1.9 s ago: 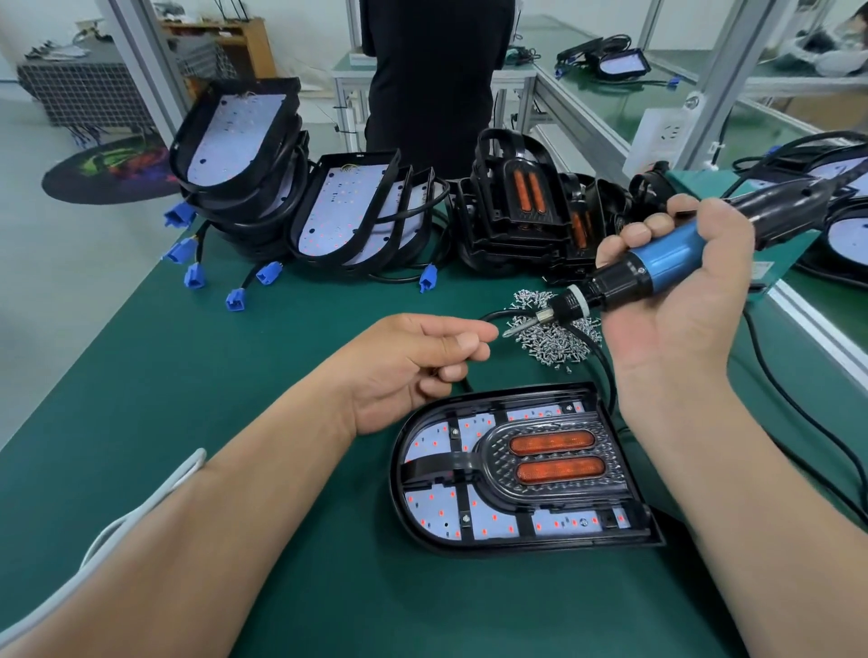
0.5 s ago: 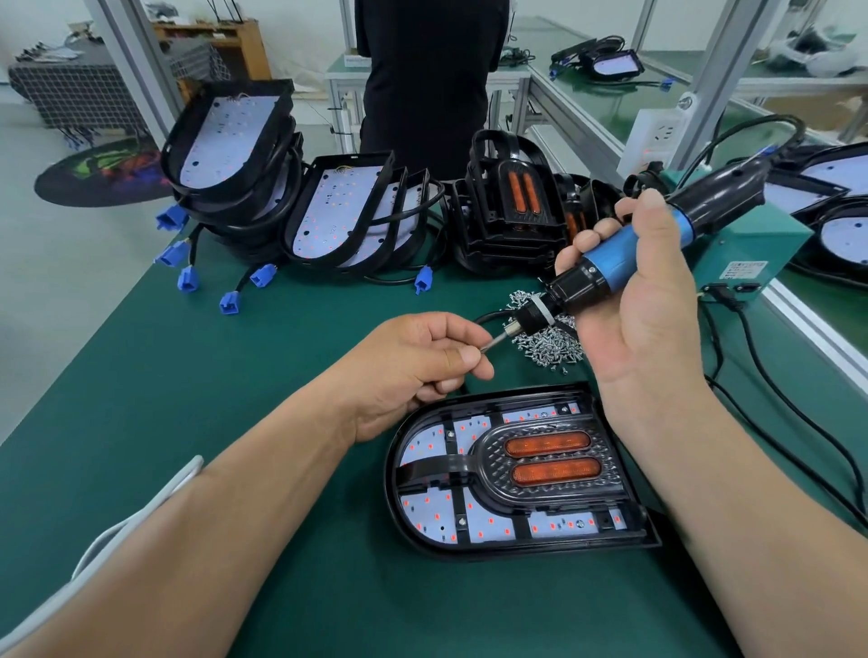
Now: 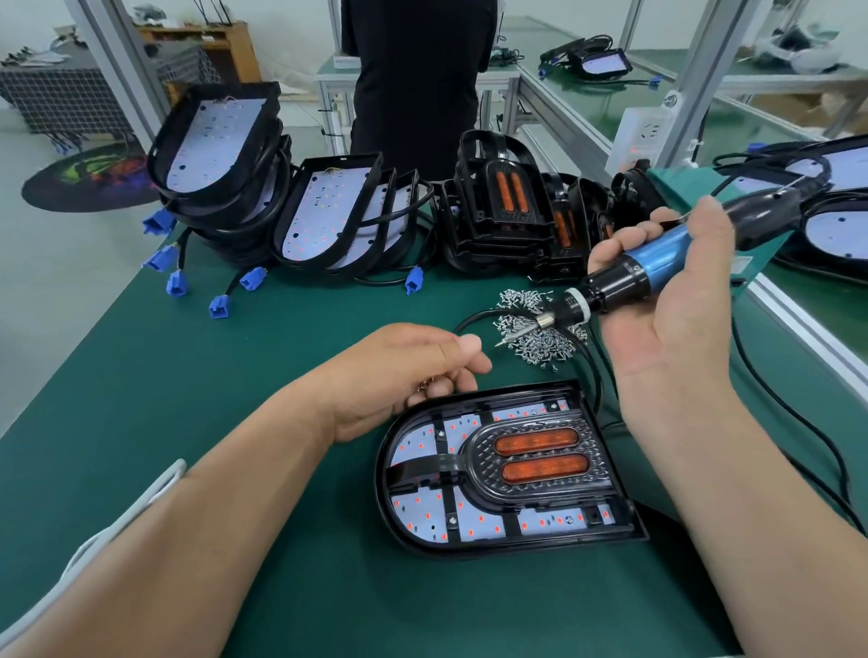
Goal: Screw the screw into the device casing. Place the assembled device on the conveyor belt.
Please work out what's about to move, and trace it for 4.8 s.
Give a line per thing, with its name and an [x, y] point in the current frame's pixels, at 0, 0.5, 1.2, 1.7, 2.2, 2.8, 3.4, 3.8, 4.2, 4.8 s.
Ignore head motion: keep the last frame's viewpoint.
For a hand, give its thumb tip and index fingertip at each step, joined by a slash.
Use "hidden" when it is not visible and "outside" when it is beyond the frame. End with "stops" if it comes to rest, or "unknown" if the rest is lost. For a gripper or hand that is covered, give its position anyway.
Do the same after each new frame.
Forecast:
blue and black electric screwdriver: [665, 258] [791, 282] [770, 309] [783, 321] [777, 355] [777, 273] [811, 297] [760, 350] [752, 356] [803, 372]
assembled black lamp with orange reflectors: [507, 467] [507, 467] [507, 467] [507, 467] [507, 467] [512, 471] [492, 456] [487, 451] [483, 452] [475, 423]
small silver screw: [499, 343] [586, 453] [595, 508] [593, 516] [596, 526] [603, 517] hidden hidden hidden hidden
left hand: [472, 344]/[485, 373] [497, 398]/[499, 412] [498, 399]/[498, 410] [506, 399]/[497, 413] [511, 400]/[508, 412] [507, 400]/[497, 413] [488, 387]/[472, 407] [478, 381]/[473, 400] [488, 386]/[468, 406] [473, 356]/[439, 387]
right hand: [692, 204]/[660, 222] [811, 216]/[748, 219] [796, 246]/[697, 248] [795, 278]/[669, 263] [728, 362]/[653, 342] [801, 209]/[681, 208] [744, 287]/[774, 291] [703, 363]/[756, 357] [693, 364]/[724, 341] [573, 400]/[559, 370]

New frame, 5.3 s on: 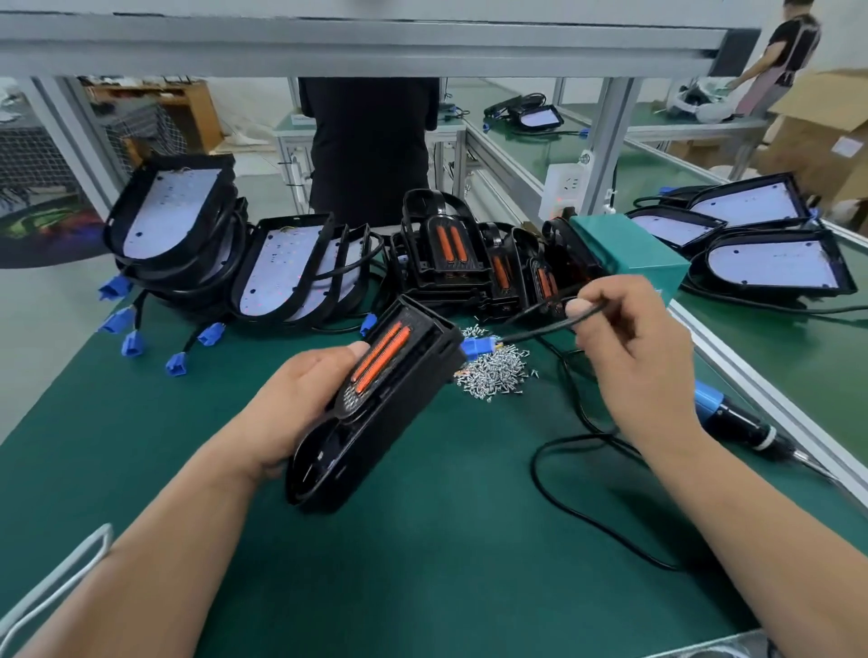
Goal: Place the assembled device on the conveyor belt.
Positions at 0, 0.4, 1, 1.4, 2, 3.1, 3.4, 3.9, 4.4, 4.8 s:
assembled black lamp with orange reflectors: [377, 400] [415, 441] [429, 373] [448, 381] [532, 356] outside outside outside outside hidden
left hand: [371, 346]/[365, 395] [407, 378]/[401, 412] [388, 347]/[428, 365] [388, 344]/[415, 349] [416, 378]/[428, 386] [402, 393]/[423, 379] [408, 394]/[427, 377] [395, 393]/[414, 375] [379, 385]/[393, 371] [367, 365]/[379, 361]
right hand: [574, 307]/[580, 305] [583, 293]/[588, 242] [555, 312]/[557, 292] [510, 317]/[488, 295] [568, 312]/[552, 289] outside outside outside [544, 283]/[532, 285] [420, 248]/[419, 255]

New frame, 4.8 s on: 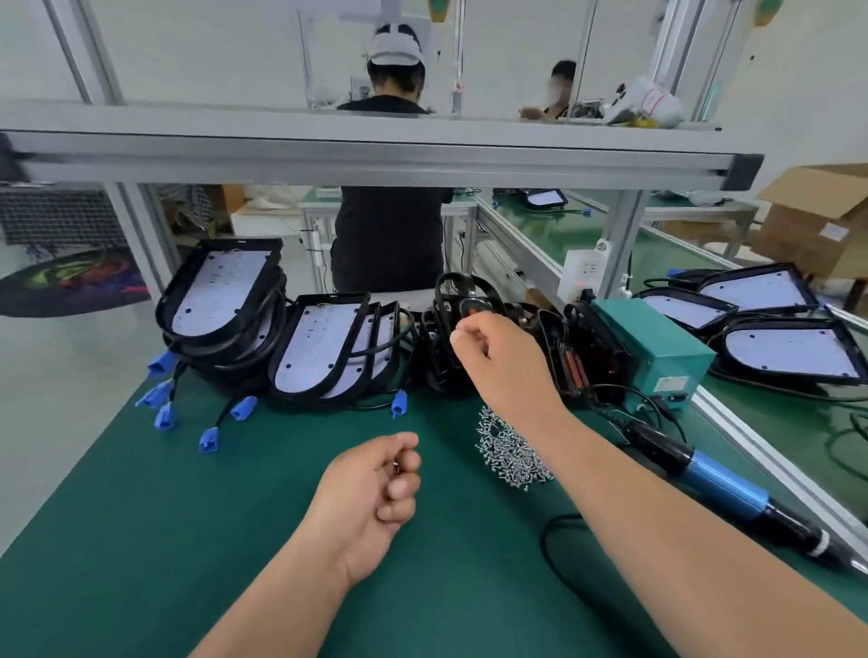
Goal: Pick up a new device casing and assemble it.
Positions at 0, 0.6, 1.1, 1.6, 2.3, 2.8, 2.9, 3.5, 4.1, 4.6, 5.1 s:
black casing with white LED board: [220, 290] [220, 290] [220, 290] [238, 284] [424, 384] [458, 500] [451, 523] [474, 573] [479, 576] [473, 583] [474, 583]
black cover frame with orange reflectors: [468, 298] [468, 298] [468, 298] [468, 298] [468, 298] [468, 298] [468, 298] [473, 309] [478, 293] [516, 522] [490, 562]
left hand: [404, 450]/[416, 445] [338, 418]/[347, 421] [316, 419]/[334, 420] [319, 423]/[337, 422] [327, 411]/[338, 406] [414, 454]/[403, 497] [421, 486]/[373, 511] [449, 521]/[429, 537] [447, 503]/[386, 526] [437, 487]/[437, 518] [424, 457]/[446, 523]
right hand: [459, 335]/[457, 340] [346, 303]/[368, 291] [242, 239]/[287, 247] [286, 249]/[298, 254] [459, 364]/[457, 355] [518, 509]/[527, 502] [523, 528]/[528, 524] [443, 309]/[487, 301] [451, 318]/[493, 273] [545, 605]/[492, 469] [541, 646]/[461, 541]

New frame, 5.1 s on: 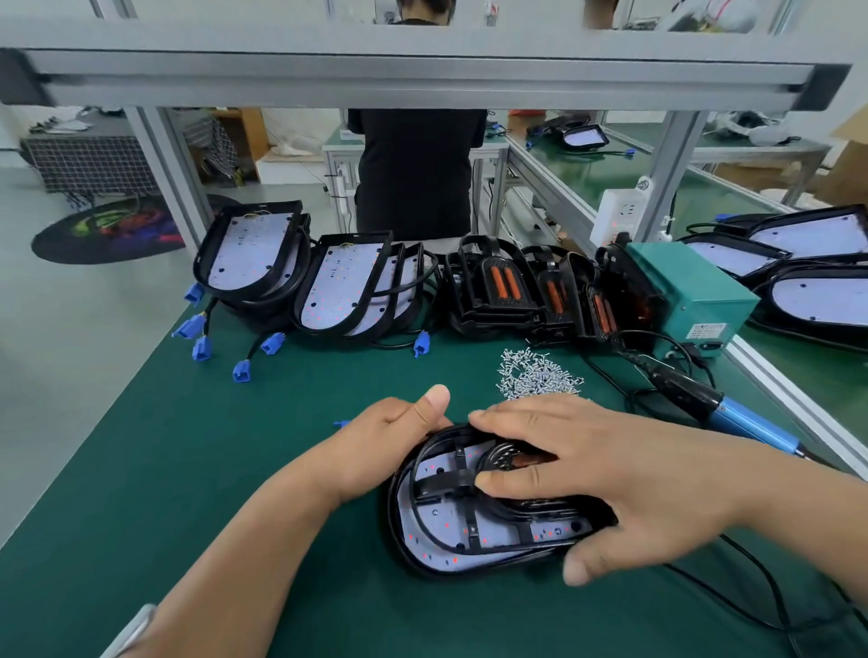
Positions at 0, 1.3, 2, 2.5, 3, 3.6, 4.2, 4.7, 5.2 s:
blue and black electric screwdriver: [753, 426] [745, 425] [740, 309] [623, 305] [641, 308] [626, 305] [618, 303] [615, 310] [623, 321]
black casing with white LED board: [488, 505] [497, 503] [509, 507] stops
left hand: [443, 388]/[464, 451] [474, 447]/[453, 470] [435, 404]/[460, 415] [462, 384]/[472, 398] [487, 400]/[494, 395] [493, 405]/[500, 398] [487, 410]/[495, 399] [499, 414]/[501, 403] [491, 390]/[500, 406]
right hand: [550, 559]/[478, 465] [728, 449]/[751, 428] [700, 307]/[694, 313] [599, 279]/[597, 289] [611, 280]/[612, 288] [599, 272]/[597, 282] [607, 268]/[592, 282] [590, 285]/[581, 294] [593, 293]/[596, 303]

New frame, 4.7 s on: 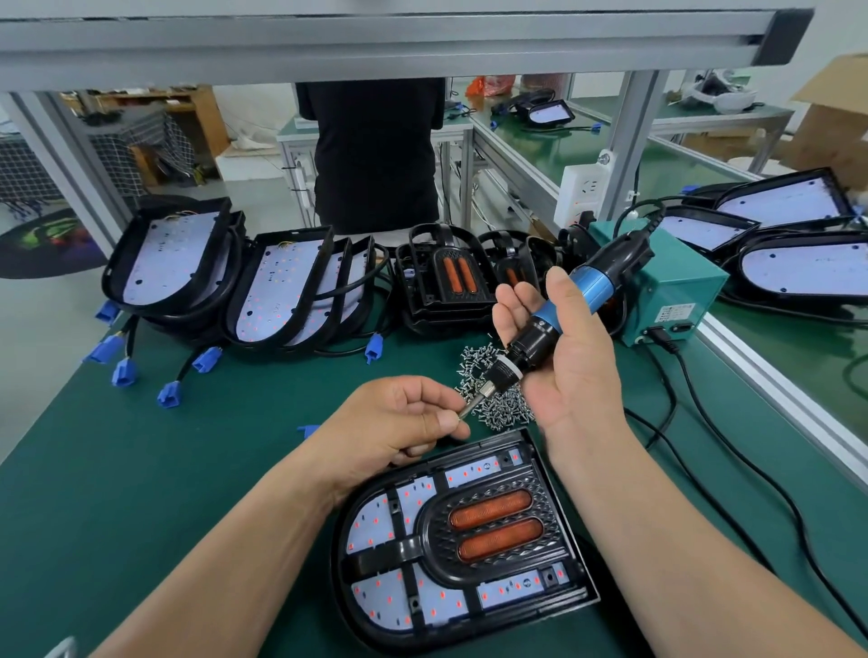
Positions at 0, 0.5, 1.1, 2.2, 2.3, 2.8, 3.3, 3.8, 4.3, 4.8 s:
blue and black electric screwdriver: [572, 301] [583, 311] [637, 279] [598, 285] [597, 286] [577, 293] [572, 293] [565, 298] [548, 305] [583, 303]
small silver screw: [460, 415] [460, 412] [505, 435] [504, 451] [503, 452] [503, 455] [504, 462] stops
left hand: [454, 425]/[458, 411] [444, 399]/[457, 415] [460, 450]/[442, 473] [463, 449]/[401, 466] [463, 448]/[400, 467] [458, 450]/[418, 484] [464, 458]/[430, 484] [467, 457]/[424, 481] stops
right hand: [544, 274]/[538, 284] [550, 283]/[555, 293] [618, 243]/[597, 242] [562, 267]/[544, 250] [559, 269]/[540, 250] [530, 286]/[510, 254] [528, 283]/[511, 261] [522, 291]/[505, 267] [500, 305]/[498, 288] [526, 307]/[511, 260]

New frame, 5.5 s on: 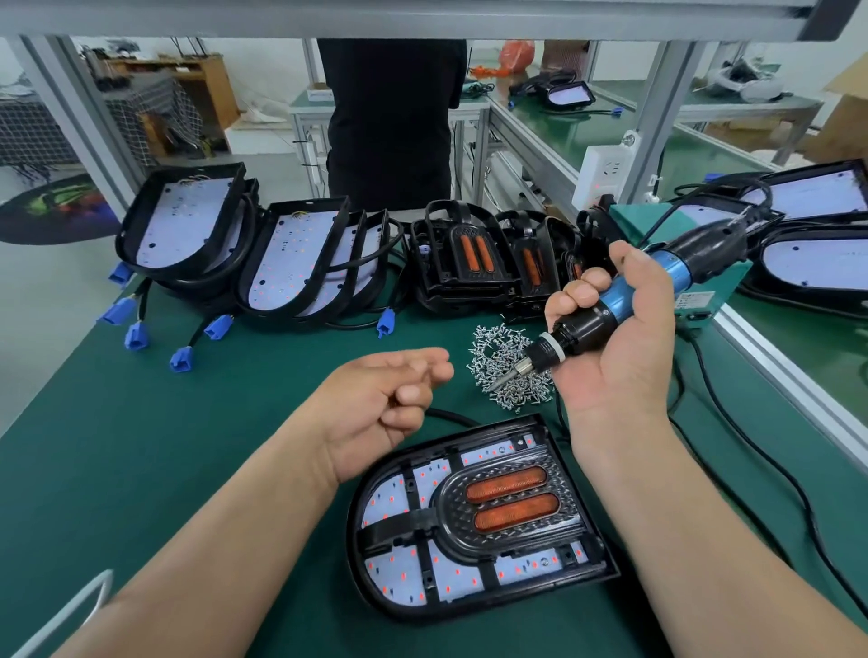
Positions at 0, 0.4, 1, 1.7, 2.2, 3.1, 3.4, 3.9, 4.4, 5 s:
blue and black electric screwdriver: [640, 285] [642, 284] [640, 283] [629, 271] [625, 272] [609, 269] [611, 281] [605, 275] [522, 295] [510, 301]
small silver screw: hidden hidden hidden [456, 379] [461, 379] [454, 375] [458, 372] [443, 412] [414, 468] [407, 480]
left hand: [423, 375]/[445, 365] [406, 364]/[415, 350] [426, 357]/[445, 360] [442, 387]/[454, 381] [452, 377]/[454, 394] [444, 381]/[444, 392] [449, 379]/[458, 386] [408, 427]/[390, 462] [410, 448]/[372, 472] [411, 446]/[379, 470]
right hand: [609, 253]/[608, 258] [610, 249]/[608, 256] [610, 252]/[606, 249] [608, 235]/[597, 232] [601, 240]/[592, 234] [597, 233]/[581, 248] [597, 245]/[584, 261] [560, 250]/[568, 242] [461, 303]/[474, 265] [451, 310]/[461, 272]

